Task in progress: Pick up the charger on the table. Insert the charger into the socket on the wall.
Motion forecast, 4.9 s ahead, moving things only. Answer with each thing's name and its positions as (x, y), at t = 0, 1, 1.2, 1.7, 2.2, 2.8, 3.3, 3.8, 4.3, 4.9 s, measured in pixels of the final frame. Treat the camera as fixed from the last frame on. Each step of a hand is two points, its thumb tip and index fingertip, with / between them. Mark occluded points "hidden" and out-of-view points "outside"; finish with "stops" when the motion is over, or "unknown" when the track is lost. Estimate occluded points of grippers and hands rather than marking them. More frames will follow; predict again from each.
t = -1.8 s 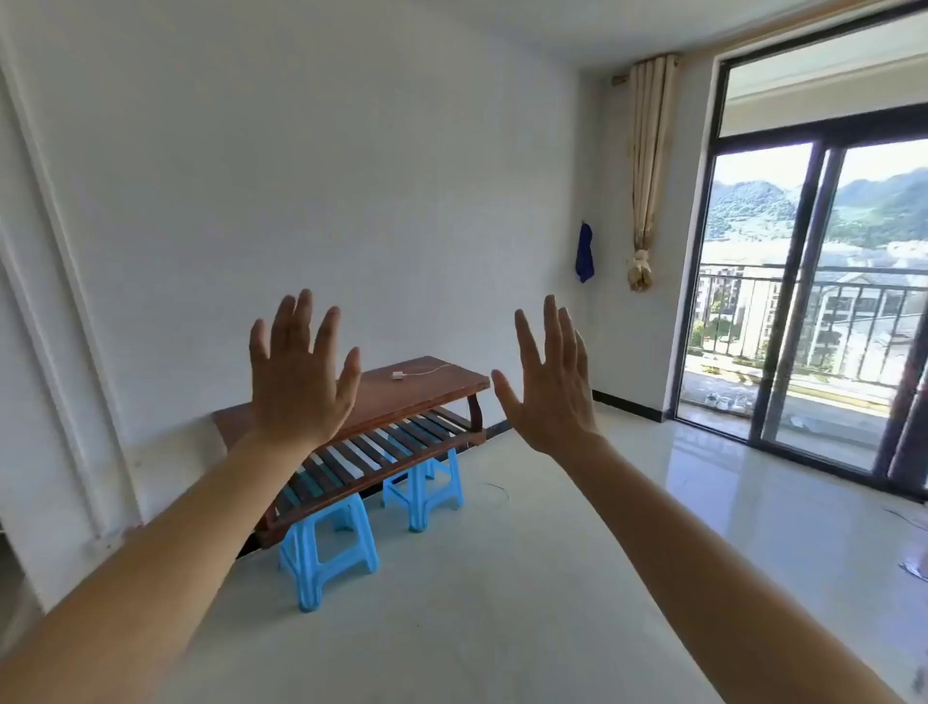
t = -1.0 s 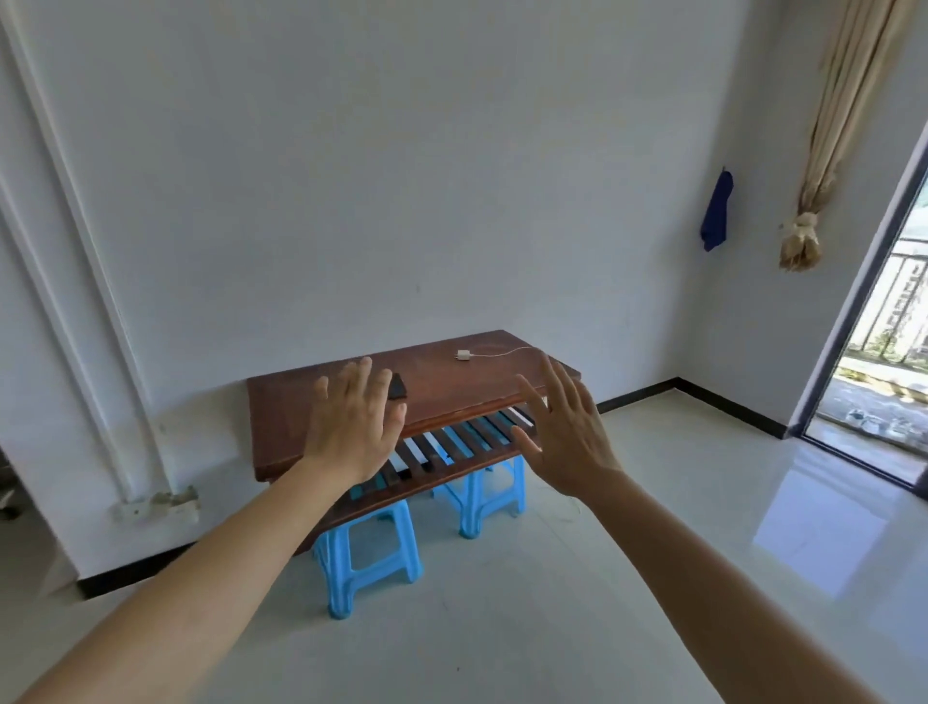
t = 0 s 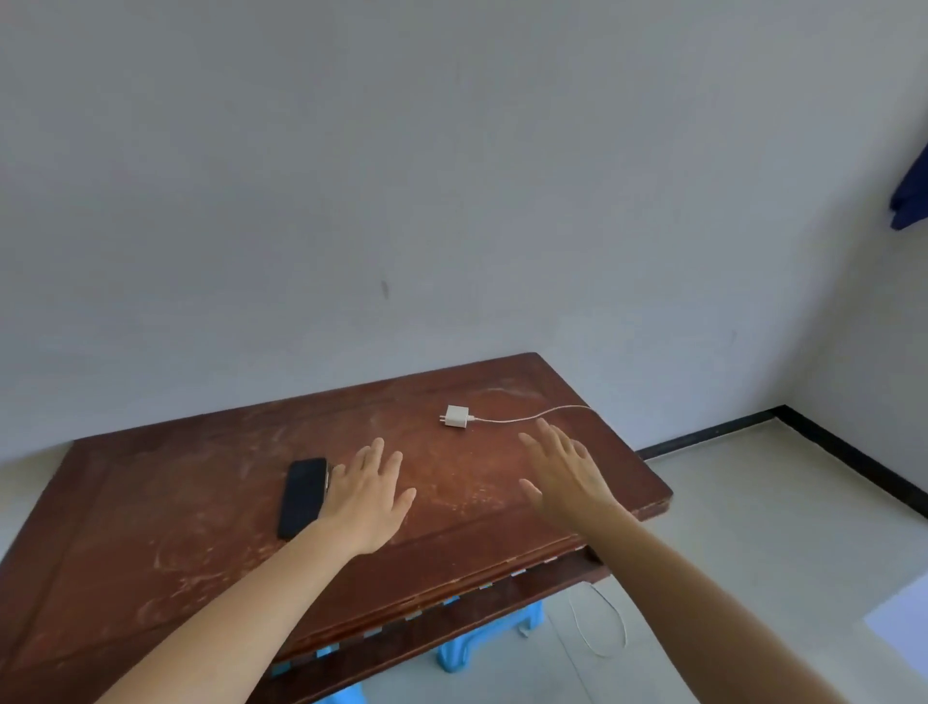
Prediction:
white charger plug: (457, 417) (460, 415) (471, 418) (461, 447) (135, 511) outside outside outside outside outside
white charging cable: (544, 414) (558, 418) (560, 414) (573, 442) (448, 502) (130, 612) outside outside outside outside
left hand: (413, 484)/(396, 445) (432, 486)/(406, 461) (433, 483)/(406, 460) (417, 524)/(407, 515) outside outside outside outside outside outside
right hand: (519, 478)/(526, 432) (467, 428)/(463, 414) (477, 425)/(471, 417) (463, 450)/(464, 448) (138, 525)/(150, 491) outside outside outside outside outside

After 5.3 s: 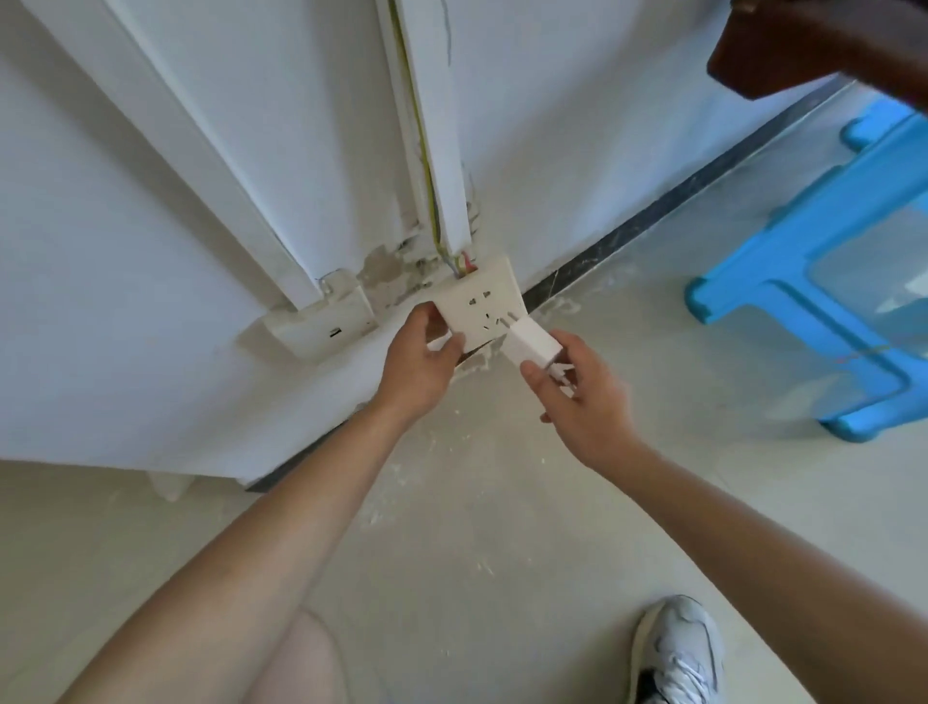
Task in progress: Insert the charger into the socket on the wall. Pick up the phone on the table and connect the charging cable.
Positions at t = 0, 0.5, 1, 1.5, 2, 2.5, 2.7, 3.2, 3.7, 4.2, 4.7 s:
white charger plug: (531, 344) (517, 316) (498, 297) (493, 299) (488, 292) (483, 289) (472, 281) (471, 279) (497, 308) stops
white charging cable: (863, 353) (833, 314) (818, 314) (805, 333) (788, 312) (774, 306) (766, 325) (769, 308) outside stops
white power socket: (480, 303) (470, 309) (457, 289) (453, 293) (455, 289) (452, 287) (447, 289) (457, 285) (591, 68) (591, 68) hidden
left hand: (459, 334)/(448, 305) (461, 328)/(439, 297) (450, 329)/(452, 314) (430, 293)/(468, 331) (436, 272)/(467, 306) (430, 271)/(455, 304) (432, 271)/(452, 301) (432, 271)/(449, 300) (415, 294)/(392, 327) unknown
right hand: (529, 364)/(537, 333) (521, 334)/(533, 300) (499, 311)/(518, 280) (495, 312)/(508, 277) (487, 305)/(504, 270) (487, 303)/(499, 281) (474, 293)/(491, 281) (468, 296)/(488, 269) (620, 314)/(656, 263) unknown

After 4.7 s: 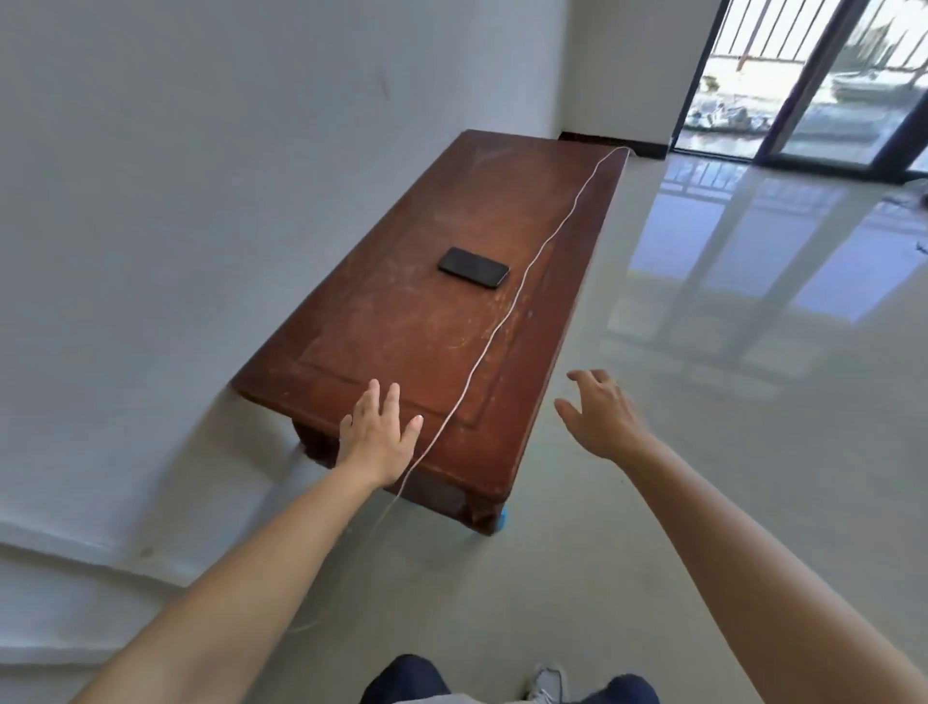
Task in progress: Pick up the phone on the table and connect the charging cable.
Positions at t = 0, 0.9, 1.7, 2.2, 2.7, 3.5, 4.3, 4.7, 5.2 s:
white charging cable: (508, 314) (508, 314) (539, 299) (512, 344) (554, 369) (510, 359) (514, 346) (522, 354) (527, 359)
black smartphone: (474, 267) (474, 267) (474, 267) (474, 267) (468, 261) (471, 197) (485, 162) (487, 167) (494, 158)
left hand: (417, 414)/(390, 383) (554, 232)/(533, 216) (579, 202)/(579, 207) (550, 255)/(548, 265) (496, 247)/(445, 266) (459, 173)/(460, 192) (463, 151)/(481, 130) (466, 150)/(477, 140) (471, 142)/(496, 133)
right hand: (558, 399)/(573, 374) (613, 225)/(614, 216) (591, 151)/(599, 162) (540, 147)/(530, 158) (549, 197)/(546, 218) (528, 176)/(524, 187) (560, 142)/(553, 156) (560, 147)/(559, 164) (568, 150)/(563, 172)

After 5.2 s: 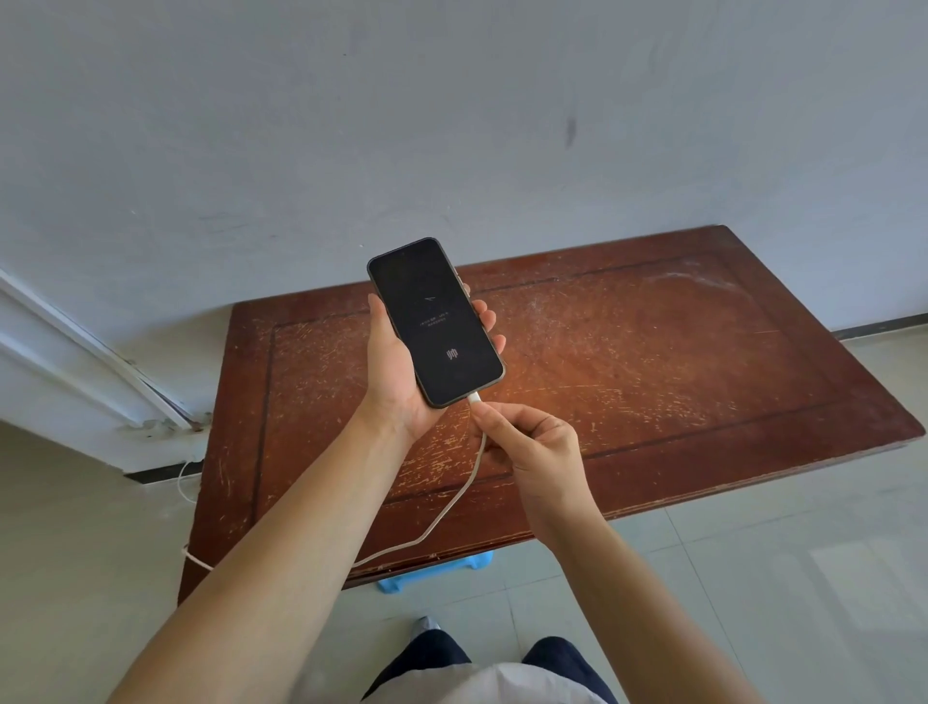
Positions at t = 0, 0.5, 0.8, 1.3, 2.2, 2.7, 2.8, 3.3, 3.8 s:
white charging cable: (435, 524) (435, 520) (435, 513) (435, 517) (432, 518) (418, 520) (409, 518) (412, 503) (434, 508)
black smartphone: (435, 322) (453, 324) (454, 319) (450, 322) (443, 328) (430, 328) (431, 332) (447, 383) (463, 412)
left hand: (390, 286)/(467, 295) (413, 277)/(490, 301) (415, 273)/(489, 298) (415, 275)/(493, 299) (396, 269)/(486, 304) (390, 270)/(474, 307) (387, 274)/(468, 308) (419, 393)/(436, 369) (448, 414)/(460, 408)
right hand: (477, 405)/(468, 422) (484, 408)/(474, 401) (487, 403)/(475, 396) (484, 404)/(472, 397) (481, 405)/(472, 395) (479, 384)/(461, 379) (474, 389)/(458, 377) (477, 425)/(470, 418) (490, 449)/(490, 445)

